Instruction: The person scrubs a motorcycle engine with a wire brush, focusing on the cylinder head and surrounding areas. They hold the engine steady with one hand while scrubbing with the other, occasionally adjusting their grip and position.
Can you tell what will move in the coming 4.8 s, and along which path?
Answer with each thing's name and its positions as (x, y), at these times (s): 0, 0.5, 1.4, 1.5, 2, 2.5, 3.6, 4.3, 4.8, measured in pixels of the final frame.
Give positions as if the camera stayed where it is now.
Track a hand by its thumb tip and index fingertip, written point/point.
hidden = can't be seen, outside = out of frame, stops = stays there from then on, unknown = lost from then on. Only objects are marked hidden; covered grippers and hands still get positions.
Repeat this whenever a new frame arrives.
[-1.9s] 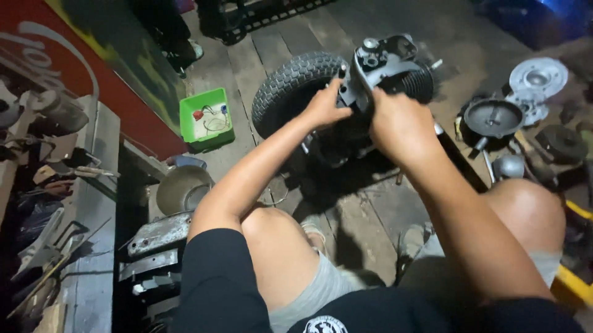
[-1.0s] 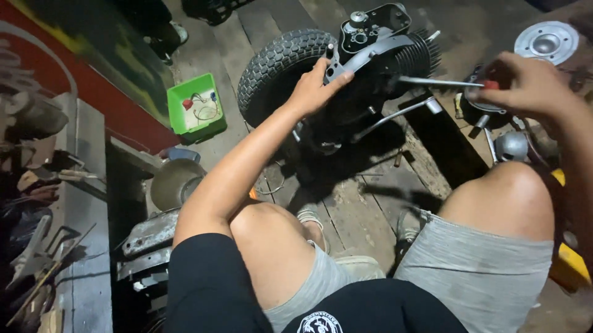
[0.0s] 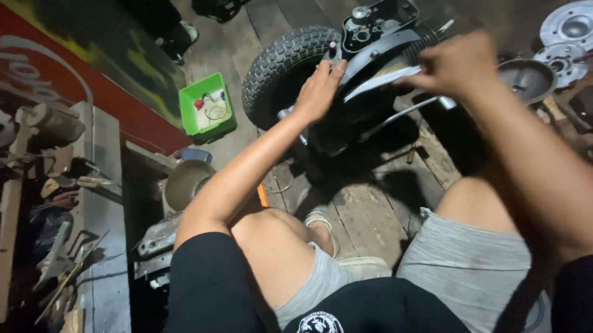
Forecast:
wire brush: (391, 77) (389, 79) (425, 58) (408, 67) (369, 96) (389, 78) (393, 80) (394, 73) (380, 91)
right hand: (397, 84)/(433, 75) (394, 88)/(430, 79) (428, 65)/(460, 57) (409, 75)/(450, 74) (373, 105)/(401, 86) (391, 86)/(419, 57) (394, 84)/(426, 82) (401, 76)/(433, 68) (380, 88)/(411, 85)

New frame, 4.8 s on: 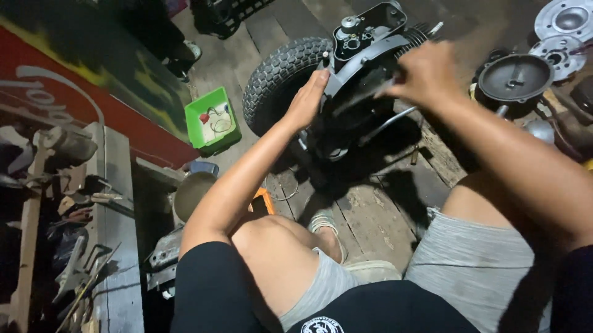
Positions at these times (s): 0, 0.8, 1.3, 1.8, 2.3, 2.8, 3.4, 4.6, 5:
wire brush: (373, 93) (378, 81) (370, 96) (405, 65) (407, 61) (396, 70) (415, 56) (392, 70) (387, 74)
right hand: (373, 89)/(403, 84) (383, 83)/(415, 69) (372, 104)/(403, 90) (409, 71)/(436, 58) (415, 68)/(437, 62) (405, 75)/(430, 71) (425, 62)/(447, 55) (397, 74)/(428, 67) (394, 77)/(421, 71)

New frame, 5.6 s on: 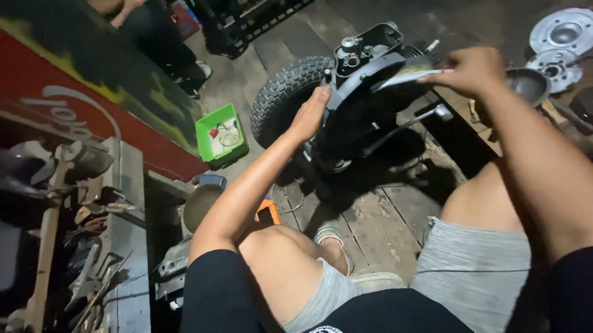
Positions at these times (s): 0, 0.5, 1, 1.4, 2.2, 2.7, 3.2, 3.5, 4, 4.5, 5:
wire brush: (417, 74) (413, 75) (403, 82) (405, 83) (386, 93) (401, 83) (405, 83) (401, 83) (402, 82) (385, 95) (449, 45)
right hand: (417, 79)/(445, 74) (419, 78)/(443, 76) (409, 85)/(434, 76) (411, 85)/(437, 73) (394, 94)/(422, 90) (406, 85)/(439, 89) (410, 84)/(447, 92) (404, 85)/(442, 93) (406, 85)/(449, 95) (390, 100)/(429, 102) (461, 55)/(477, 69)

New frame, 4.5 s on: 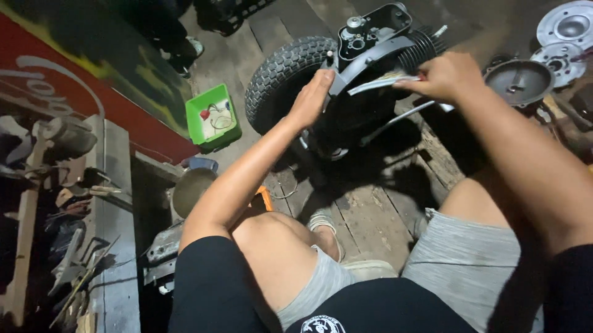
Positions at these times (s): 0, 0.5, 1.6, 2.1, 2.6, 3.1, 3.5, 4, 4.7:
wire brush: (389, 81) (460, 31) (434, 73) (436, 68) (422, 85) (420, 74) stops
left hand: (329, 73)/(336, 80) (328, 72)/(334, 82) (362, 72)/(341, 70) (361, 79)/(343, 80) (361, 73)/(339, 78) (362, 78)/(340, 80) (362, 74)/(340, 75) (362, 75)/(340, 76) (362, 81)/(341, 81)
right hand: (394, 87)/(434, 91) (472, 42)/(484, 58) (439, 98)/(434, 110) (438, 86)/(430, 98) (427, 109)/(423, 124) (422, 94)/(415, 109) (418, 100)/(412, 113) stops

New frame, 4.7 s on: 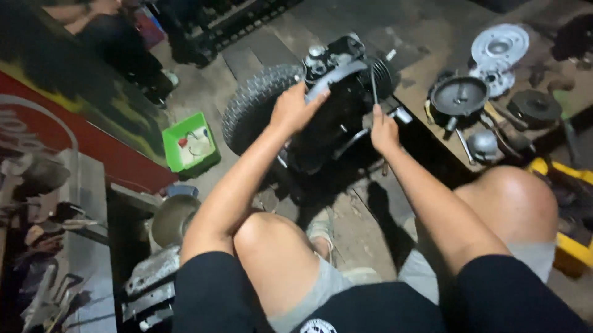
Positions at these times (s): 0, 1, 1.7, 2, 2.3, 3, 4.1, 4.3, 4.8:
wire brush: (374, 87) (376, 84) (377, 90) (378, 90) (378, 96) (379, 69) (385, 64) (379, 50) (378, 50)
right hand: (377, 106)/(373, 117) (382, 105)/(380, 116) (382, 110)/(382, 122) (383, 111)/(383, 123) (386, 115)/(387, 130) (381, 86)/(385, 111) (392, 88)/(392, 70) (389, 67)/(385, 55) (392, 67)/(385, 52)

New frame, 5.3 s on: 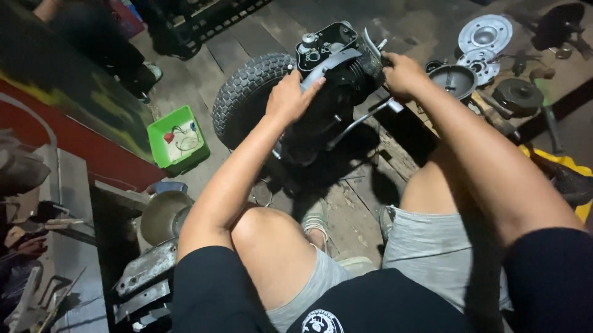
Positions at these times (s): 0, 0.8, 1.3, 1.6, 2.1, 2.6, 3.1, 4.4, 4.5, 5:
wire brush: (373, 49) (373, 47) (377, 53) (370, 44) (377, 52) (383, 60) (374, 50) (375, 52) (378, 55) (374, 49)
right hand: (382, 72)/(380, 58) (380, 69)/(379, 55) (388, 72)/(387, 58) (379, 62)/(379, 49) (386, 77)/(384, 61) (398, 83)/(398, 70) (384, 69)/(383, 58) (387, 72)/(385, 58) (389, 77)/(387, 63) (383, 72)/(381, 57)

